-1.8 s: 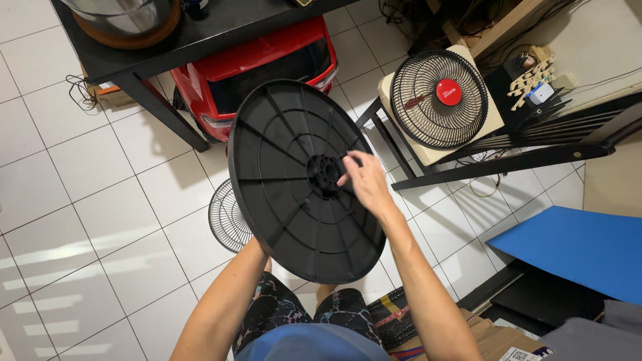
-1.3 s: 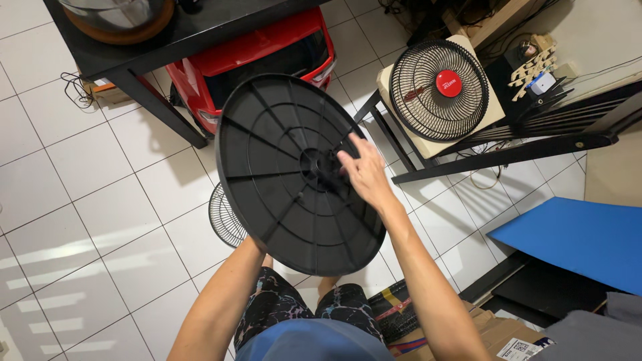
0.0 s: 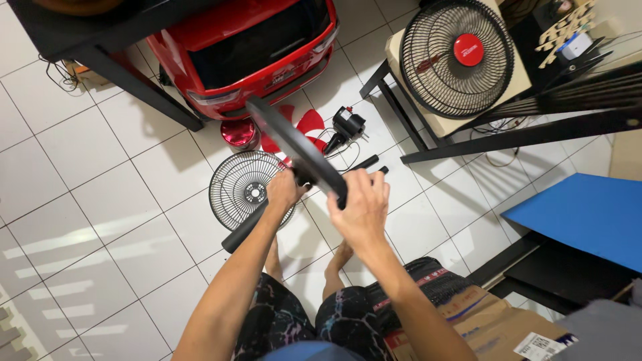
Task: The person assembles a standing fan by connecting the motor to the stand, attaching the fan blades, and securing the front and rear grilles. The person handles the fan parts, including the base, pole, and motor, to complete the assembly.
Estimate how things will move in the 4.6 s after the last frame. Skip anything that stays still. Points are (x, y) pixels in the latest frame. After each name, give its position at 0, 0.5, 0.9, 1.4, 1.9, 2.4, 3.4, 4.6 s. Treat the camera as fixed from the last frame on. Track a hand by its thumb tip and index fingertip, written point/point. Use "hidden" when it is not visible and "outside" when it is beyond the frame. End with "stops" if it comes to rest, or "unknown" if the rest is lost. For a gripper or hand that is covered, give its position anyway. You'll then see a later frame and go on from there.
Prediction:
round black fan base: (298, 148) (301, 154) (298, 166) (287, 171) (278, 181) (295, 156) (331, 180) (352, 216)
large black lobed locking nut: hidden (351, 168) (368, 183) (336, 185) (332, 188) hidden hidden hidden
black stand pole tube: (259, 218) (257, 209) (249, 209) (239, 204) (246, 207) (291, 213) (345, 237) (351, 270)
left hand: (310, 188)/(292, 178) (312, 181)/(283, 175) (301, 186)/(274, 171) (291, 189)/(266, 176) (286, 193)/(265, 185) (301, 179)/(292, 183) (303, 179)/(297, 173) (311, 262)/(307, 241)
right hand: (331, 195)/(342, 183) (338, 173)/(351, 165) (382, 165)/(368, 175) (344, 177)/(344, 182) (325, 201)/(328, 194) (356, 198)/(350, 202) (332, 220)/(333, 225) (355, 230)/(350, 229)

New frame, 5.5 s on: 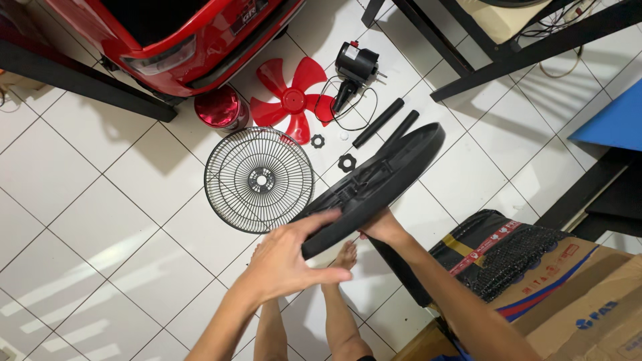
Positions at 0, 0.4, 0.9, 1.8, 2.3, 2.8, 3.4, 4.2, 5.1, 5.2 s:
round black fan base: (366, 191) (355, 175) (357, 182) (361, 190) (359, 148) (358, 151) (377, 129) (385, 122) stops
black stand pole tube: (396, 263) (356, 207) (357, 207) (383, 259) (371, 238) (373, 227) (370, 226) (372, 229) (376, 219) (379, 222)
left hand: (338, 258)/(330, 216) (328, 221)/(319, 215) (322, 232)/(305, 230) (335, 240)/(323, 222) (305, 171)/(292, 162) (344, 183)/(328, 165) (324, 149)/(305, 138) (318, 142)/(305, 128) (329, 140)/(306, 133) (324, 141)/(303, 134)
right hand: (348, 221)/(352, 222) (348, 219)/(359, 211) (347, 215)/(355, 208) (350, 213)/(348, 212) (345, 194)/(347, 199) (349, 179)/(349, 187) (349, 191)/(351, 190) (354, 189)/(352, 187) (354, 180)/(352, 181) (355, 182)/(355, 182)

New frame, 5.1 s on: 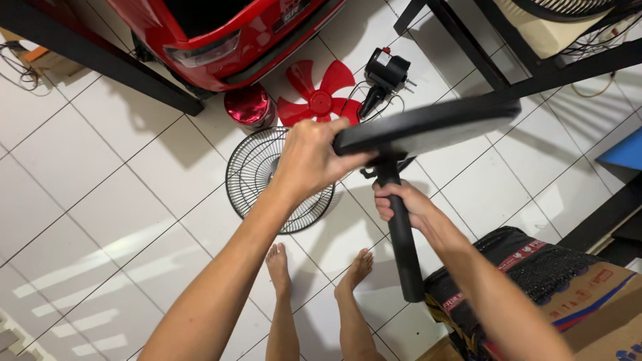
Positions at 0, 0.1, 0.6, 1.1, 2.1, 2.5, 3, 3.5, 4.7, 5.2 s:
round black fan base: (424, 130) (422, 131) (375, 117) (362, 111) (362, 109) (368, 121) (338, 107) (312, 148) (377, 229) (381, 228)
black stand pole tube: (401, 233) (403, 236) (399, 204) (403, 200) (376, 201) (371, 212) (373, 194) (400, 204) (411, 151) (426, 161)
left hand: (372, 152)/(347, 143) (366, 153)/(343, 143) (362, 143)/(342, 141) (348, 146)/(330, 141) (334, 131)/(320, 117) (326, 140)/(310, 125) (301, 117)/(286, 108) (281, 149)/(267, 153) (344, 233)/(342, 237) (337, 237)/(325, 229)
right hand: (381, 191)/(378, 193) (381, 193)/(381, 193) (363, 174)/(369, 173) (361, 179)/(377, 168) (342, 172)/(355, 166) (349, 172)/(337, 184) (353, 179)/(365, 160) (396, 186)/(403, 186) (421, 134)/(436, 140) (436, 143)/(455, 149)

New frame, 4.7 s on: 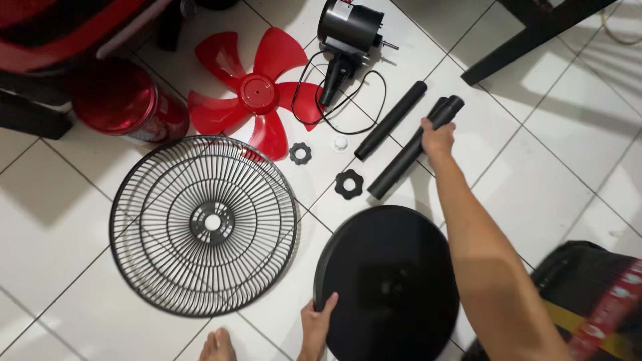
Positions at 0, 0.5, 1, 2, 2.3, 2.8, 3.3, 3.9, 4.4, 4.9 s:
round black fan base: (387, 284) (391, 277) (387, 285) (412, 267) stops
black stand pole tube: (415, 147) (434, 160) (460, 138) stops
left hand: (335, 295)/(333, 300) (327, 297)/(306, 288) (334, 302)/(319, 291) unknown
right hand: (424, 121)/(446, 126) (444, 133)/(472, 137) (419, 195)/(443, 193) unknown

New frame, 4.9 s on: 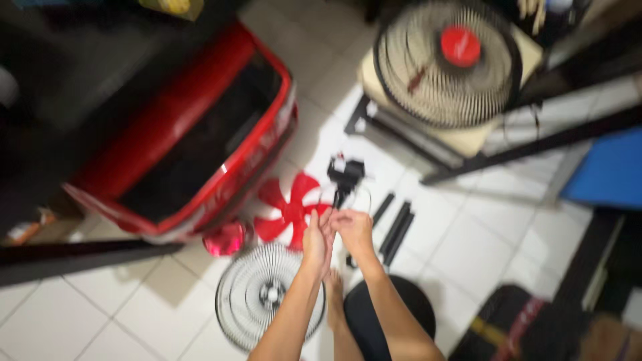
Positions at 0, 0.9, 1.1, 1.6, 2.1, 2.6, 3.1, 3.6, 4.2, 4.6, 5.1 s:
front fan grille with red badge: (448, 62) (448, 62) (448, 62) (448, 62) (448, 62) (448, 62) (439, 43) (438, 55) (459, 207) (441, 270) (444, 265)
left hand: (312, 212)/(330, 208) (326, 282)/(312, 268) (339, 299)/(333, 284) (342, 327)/(351, 307) (340, 302)/(330, 289) (357, 227)/(357, 221) (395, 101)/(381, 105) (386, 70)/(358, 81) (413, 259)/(375, 241) (378, 298)/(365, 289) (344, 296)/(336, 290)
right hand: (333, 221)/(332, 217) (331, 254)/(332, 254) (329, 252)/(330, 250) (363, 282)/(381, 280) (343, 276)/(351, 268) (385, 202)/(381, 198) (429, 107)/(441, 71) (420, 103)/(436, 63) (429, 282)/(455, 258) (412, 300)/(437, 291) (409, 290)/(426, 284)

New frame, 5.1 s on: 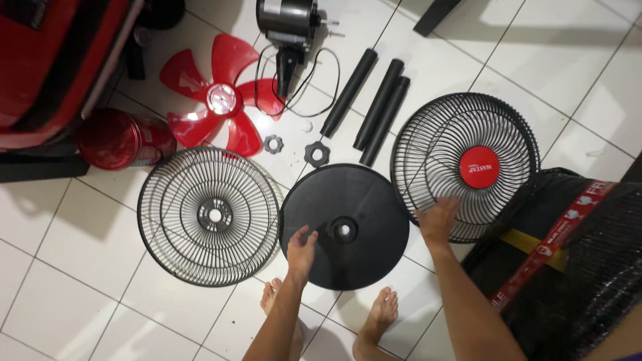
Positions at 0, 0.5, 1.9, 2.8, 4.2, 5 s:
round black fan base: (344, 228) (344, 228) (344, 228) (344, 228) (368, 218) (314, 274)
left hand: (315, 232)/(306, 226) (269, 282)/(271, 263) unknown
right hand: (415, 212)/(439, 200) (410, 250)/(415, 231) unknown

